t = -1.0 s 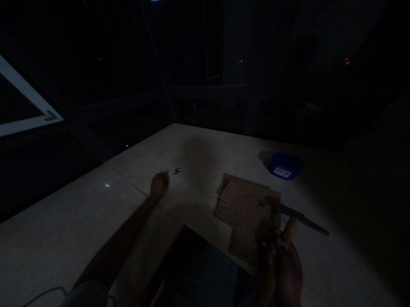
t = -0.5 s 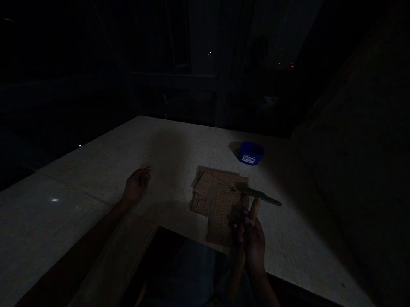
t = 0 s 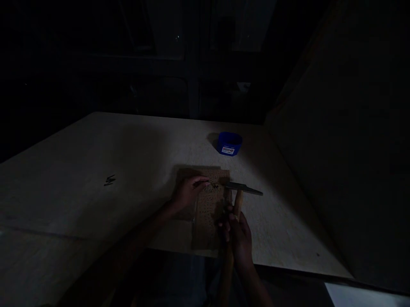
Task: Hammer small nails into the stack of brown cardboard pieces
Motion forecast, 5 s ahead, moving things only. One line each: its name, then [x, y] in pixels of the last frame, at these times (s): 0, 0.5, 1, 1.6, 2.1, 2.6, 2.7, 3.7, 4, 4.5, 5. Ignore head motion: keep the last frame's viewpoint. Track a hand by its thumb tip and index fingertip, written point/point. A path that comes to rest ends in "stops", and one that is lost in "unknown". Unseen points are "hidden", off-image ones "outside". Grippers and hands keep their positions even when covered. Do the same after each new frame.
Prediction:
hammer with wooden handle: [236, 214] [236, 214] [236, 214] [236, 214] [236, 214] [243, 206] [241, 207] [227, 202] stops
left hand: [208, 184]/[209, 181] [211, 186]/[216, 185] [212, 186]/[216, 185] [213, 187]/[217, 185] [212, 187]/[216, 183] [212, 187]/[213, 179] [212, 187]/[213, 179] [211, 189]/[212, 185] stops
right hand: [232, 213]/[227, 208] [232, 212]/[228, 207] [231, 212]/[228, 208] [232, 212]/[229, 207] [231, 212]/[228, 209] [237, 210]/[232, 199] [236, 211]/[231, 200] [224, 205]/[218, 200] [223, 205]/[219, 202] [224, 202]/[219, 199] [227, 201]/[221, 202]

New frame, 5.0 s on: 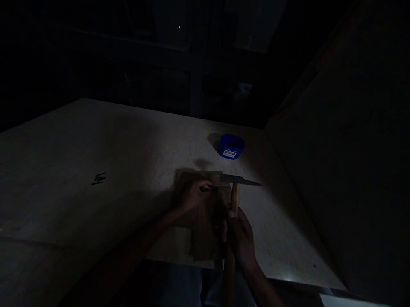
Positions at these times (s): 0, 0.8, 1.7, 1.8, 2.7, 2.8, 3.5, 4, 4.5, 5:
hammer with wooden handle: [234, 211] [235, 220] [238, 226] [237, 225] stops
small dark nail: hidden hidden hidden hidden [182, 184] [200, 184] [212, 188] stops
left hand: [210, 191]/[214, 186] [212, 191]/[213, 185] [102, 186]/[106, 184] [93, 188]/[97, 185] [182, 180]/[180, 178] [203, 185]/[200, 182] [209, 188]/[213, 188] stops
right hand: [232, 210]/[224, 210] [233, 221]/[226, 220] [233, 225]/[228, 224] [232, 225]/[227, 226] [234, 222]/[228, 220] [235, 222]/[228, 218] stops

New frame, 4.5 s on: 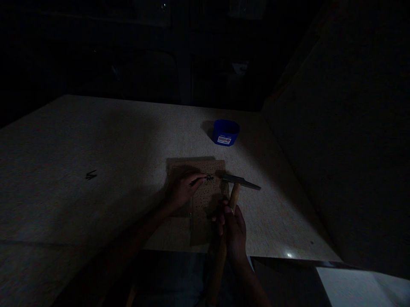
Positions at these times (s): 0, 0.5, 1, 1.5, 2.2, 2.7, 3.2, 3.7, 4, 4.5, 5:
hammer with wooden handle: [232, 208] [231, 208] [236, 200] [224, 195] [225, 194] [226, 195] [224, 193] [224, 193] [225, 193] [223, 194] [226, 195]
right hand: [228, 206]/[224, 203] [227, 206]/[224, 203] [232, 202]/[224, 194] [222, 198]/[215, 192] [221, 195]/[215, 192] [221, 193]/[216, 190] [219, 194]/[214, 194] [221, 194]/[216, 196] [221, 194]/[216, 194] [219, 196]/[215, 198] [222, 194]/[219, 203]

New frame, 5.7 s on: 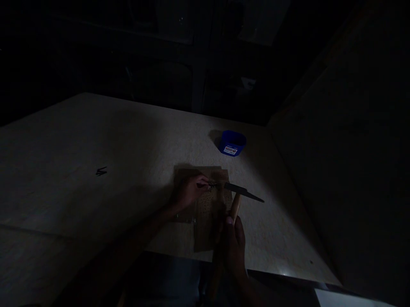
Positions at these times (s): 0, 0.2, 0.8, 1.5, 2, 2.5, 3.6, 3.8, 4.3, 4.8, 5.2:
hammer with wooden handle: [231, 217] [233, 218] [232, 218] [233, 218] [234, 219] [235, 219] [236, 224] [236, 223] [237, 225] [237, 222] [238, 220]
small dark nail: hidden hidden hidden hidden hidden hidden hidden hidden [101, 175] [155, 169] [203, 178]
left hand: [209, 186]/[209, 183] [210, 189]/[211, 180] [214, 187]/[217, 188] [210, 192]/[211, 181] [217, 188]/[219, 187] [217, 189]/[218, 184] [102, 176]/[106, 172] [97, 177]/[104, 175] [95, 178]/[102, 175] [150, 170]/[149, 166] [201, 180]/[204, 179]
right hand: [230, 217]/[222, 220] [231, 217]/[224, 222] [231, 218]/[224, 222] [233, 218]/[224, 224] [235, 218]/[225, 225] [234, 218]/[224, 224] [232, 221]/[226, 230] [232, 220]/[226, 230] [233, 220]/[227, 230] [236, 219]/[228, 226] [237, 217]/[229, 225]

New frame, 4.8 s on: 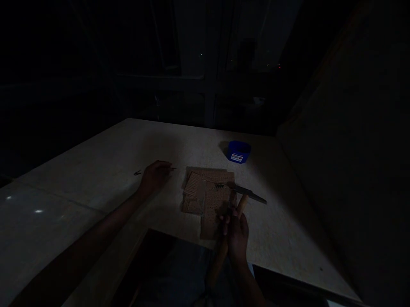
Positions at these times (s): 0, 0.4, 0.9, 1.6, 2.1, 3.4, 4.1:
hammer with wooden handle: [237, 214] [238, 212] [239, 212] [238, 211] [238, 211] [239, 212] [239, 203]
small dark nail: [173, 169] [210, 178] [217, 183] stops
left hand: [170, 169]/[169, 167] [208, 180]/[211, 179] [213, 184]/[218, 183] stops
right hand: [235, 210]/[230, 219] [236, 209]/[230, 217] [236, 209]/[232, 215] [236, 208]/[231, 215] [236, 208]/[231, 217] [237, 209]/[231, 217] [235, 200]/[230, 205]

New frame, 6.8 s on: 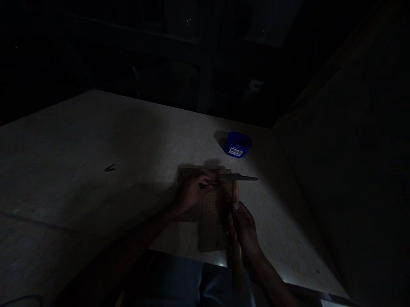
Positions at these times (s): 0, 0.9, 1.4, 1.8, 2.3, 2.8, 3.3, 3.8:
hammer with wooden handle: [236, 207] [244, 211] stops
small dark nail: hidden hidden hidden hidden hidden hidden [105, 172] [108, 163]
left hand: [211, 186]/[212, 181] [211, 189]/[214, 180] [215, 188]/[217, 187] [214, 187]/[216, 186] [159, 176]/[164, 168] [107, 174]/[111, 169] [99, 176]/[106, 173] [106, 164]/[107, 165]
right hand: [235, 203]/[228, 208] [243, 206]/[235, 205] [240, 208]/[232, 208] [241, 207]/[233, 209] [239, 210]/[234, 212] [238, 210]/[235, 215] [239, 208]/[233, 208] [241, 208]/[233, 208]

